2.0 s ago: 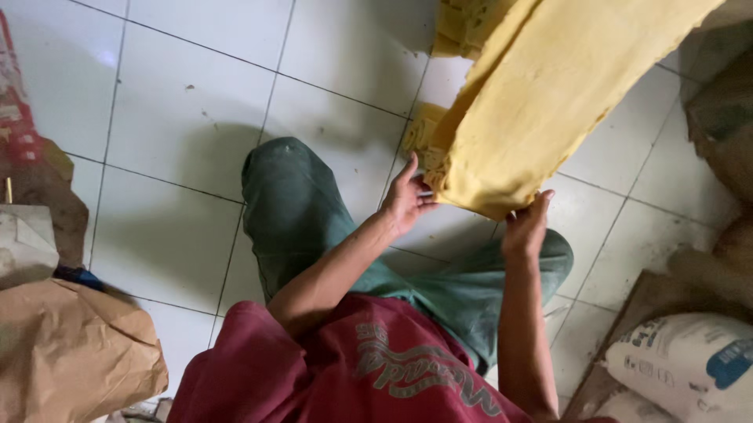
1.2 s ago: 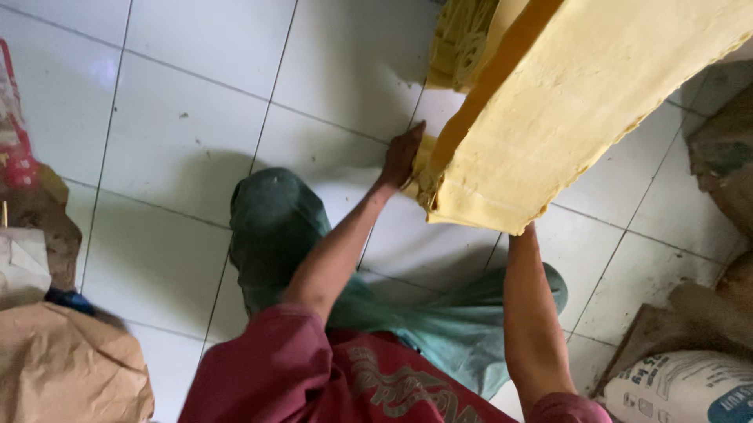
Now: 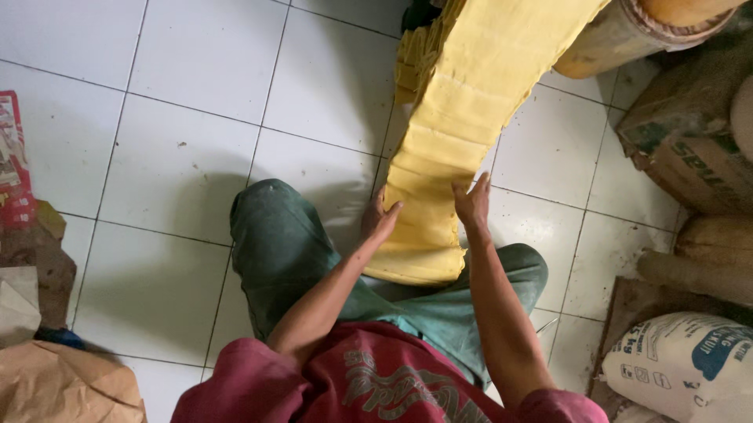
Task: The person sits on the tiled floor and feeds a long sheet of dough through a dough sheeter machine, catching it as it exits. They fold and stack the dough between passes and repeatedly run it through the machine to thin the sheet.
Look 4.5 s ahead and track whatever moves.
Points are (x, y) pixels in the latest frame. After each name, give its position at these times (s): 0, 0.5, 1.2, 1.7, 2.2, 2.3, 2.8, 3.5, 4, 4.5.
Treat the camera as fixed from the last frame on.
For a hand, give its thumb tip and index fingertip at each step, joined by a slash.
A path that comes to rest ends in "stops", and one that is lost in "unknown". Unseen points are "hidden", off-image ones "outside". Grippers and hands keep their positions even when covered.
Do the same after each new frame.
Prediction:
long yellow dough sheet: (465, 123) (492, 164) (530, 246) (536, 244) (538, 247) (547, 257) (554, 248) (553, 238) (536, 239) (543, 230)
left hand: (404, 200)/(387, 181) (445, 262)/(437, 257) (445, 378)/(447, 362) (459, 371)/(454, 357) (457, 355)/(448, 337) (448, 334)/(463, 330) (485, 359)/(489, 355) (495, 367)/(500, 354) (484, 329)/(490, 309) (456, 306)/(452, 299)
right hand: (456, 180)/(482, 166) (485, 254)/(485, 242) (491, 368)/(482, 357) (506, 367)/(495, 360) (512, 377)/(498, 360) (514, 385)/(501, 363) (537, 358)/(524, 337) (521, 336)/(488, 324) (496, 352)/(472, 338) (492, 352)/(473, 334)

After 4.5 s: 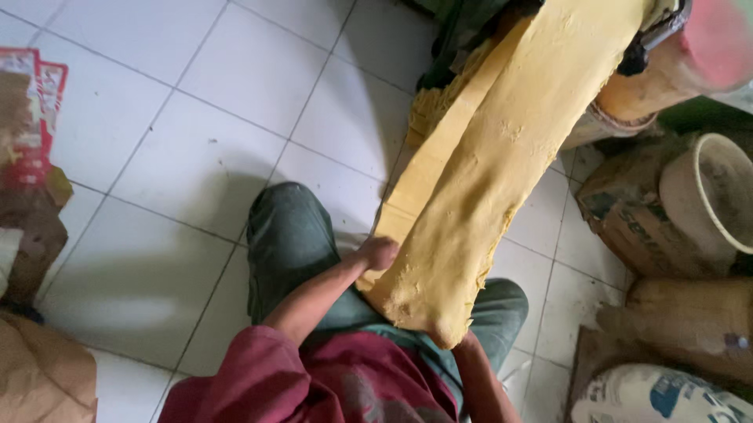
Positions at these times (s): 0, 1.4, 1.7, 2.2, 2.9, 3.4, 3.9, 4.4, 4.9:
long yellow dough sheet: (494, 165) (490, 143) (501, 156) (493, 135) (493, 150) (491, 166) (491, 157) (497, 140) (501, 97)
left hand: (405, 246)/(402, 244) outside (448, 164)/(441, 160) (425, 255)/(428, 259) (435, 271)/(443, 271) (390, 266)/(401, 252) (396, 267)/(408, 245) (426, 155)/(425, 152) (491, 32)/(475, 36)
right hand: (436, 292)/(419, 281) (425, 267)/(421, 249) (448, 283)/(439, 271) (454, 226)/(439, 221) (451, 258)/(436, 253) (439, 286)/(425, 283) (433, 277)/(419, 275) (445, 250)/(432, 251) (523, 152)/(514, 154)

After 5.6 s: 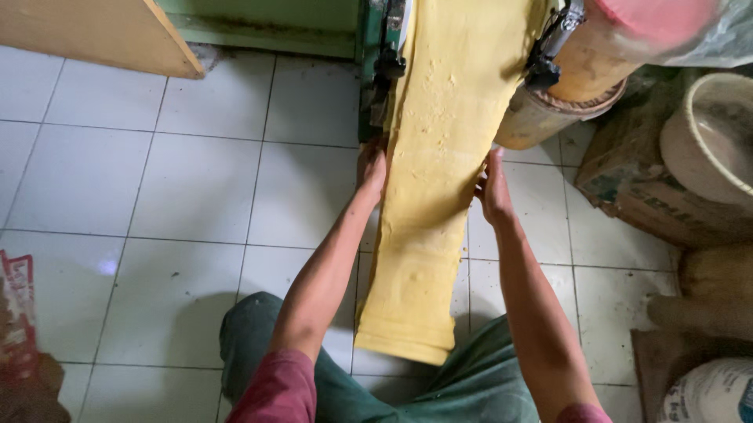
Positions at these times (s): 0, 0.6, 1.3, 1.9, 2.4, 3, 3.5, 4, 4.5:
long yellow dough sheet: (435, 165) (428, 213) (433, 220) (439, 210) (431, 211) (432, 217) (432, 215) (430, 224) (436, 242)
left hand: (386, 132)/(389, 129) (385, 312)/(363, 289) (368, 338)/(386, 343) (379, 323)/(402, 341) (417, 366)/(440, 380) (424, 373)/(446, 386) unknown
right hand: (502, 142)/(467, 149) (434, 310)/(441, 307) (435, 375)/(419, 367) (427, 374)/(414, 365) (424, 356)/(411, 347) (418, 347)/(405, 339) (419, 354)/(405, 348) (408, 364)/(395, 360) (414, 396)/(400, 392)

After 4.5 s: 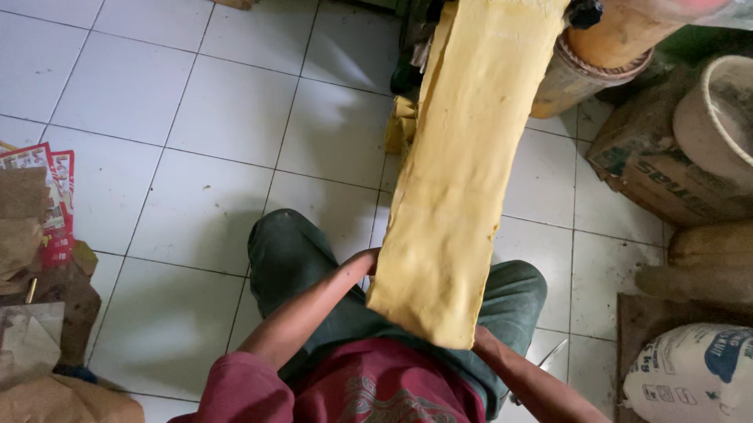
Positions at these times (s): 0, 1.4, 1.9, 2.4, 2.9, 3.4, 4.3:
long yellow dough sheet: (461, 165) (459, 153) (464, 148) (459, 141) (457, 158) (460, 144) (463, 123)
right hand: (425, 295)/(412, 294) (429, 281)/(417, 282) (429, 273)/(419, 272) (427, 266)/(416, 266) (463, 244)/(451, 243) (436, 257)/(433, 239) (429, 230)/(428, 214)

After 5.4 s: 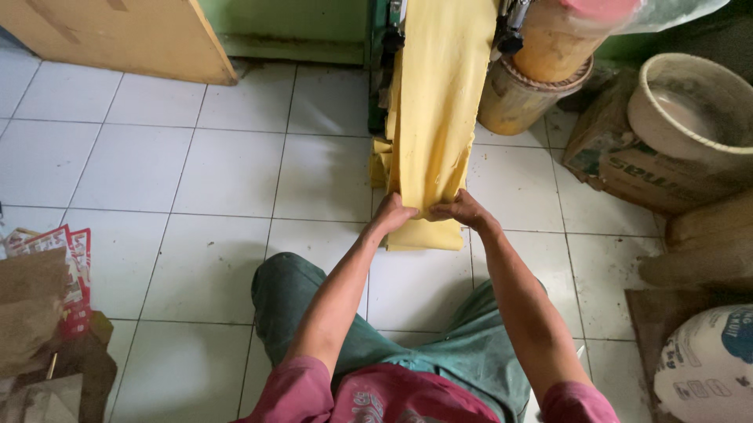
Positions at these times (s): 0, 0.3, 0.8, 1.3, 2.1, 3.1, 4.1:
long yellow dough sheet: (438, 118) (441, 112) (441, 105) (440, 106) (437, 110) (417, 198) (417, 198)
left hand: (418, 211)/(417, 199) (422, 197)/(421, 186) (425, 172)/(424, 162) (424, 149)/(421, 143) (430, 107)/(424, 101) (411, 334)/(413, 327) (343, 267)/(331, 259)
right hand: (425, 208)/(424, 195) (428, 195)/(428, 180) (430, 170)/(430, 159) (430, 144)/(429, 133) (436, 102)/(433, 90) (406, 301)/(416, 277) (489, 128)/(492, 117)

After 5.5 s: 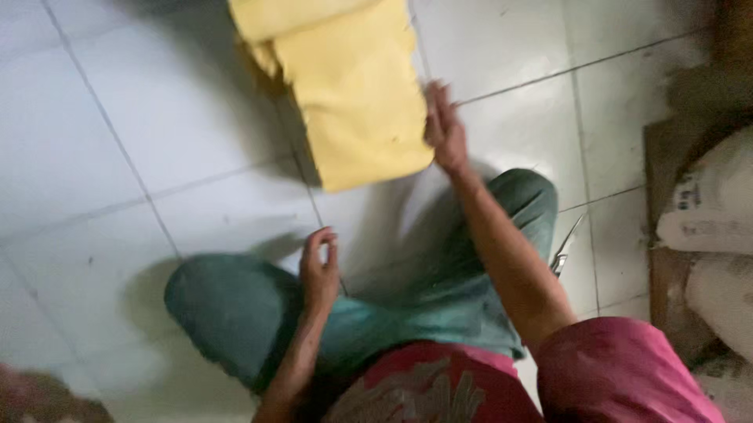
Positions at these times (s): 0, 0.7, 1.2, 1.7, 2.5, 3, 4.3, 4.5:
left hand: (336, 244)/(329, 231) (404, 366)/(414, 358) (430, 336)/(449, 327) (438, 194)/(459, 169) (353, 288)/(350, 280) (201, 310)/(164, 318) (229, 293)/(170, 315) (204, 297)/(161, 307)

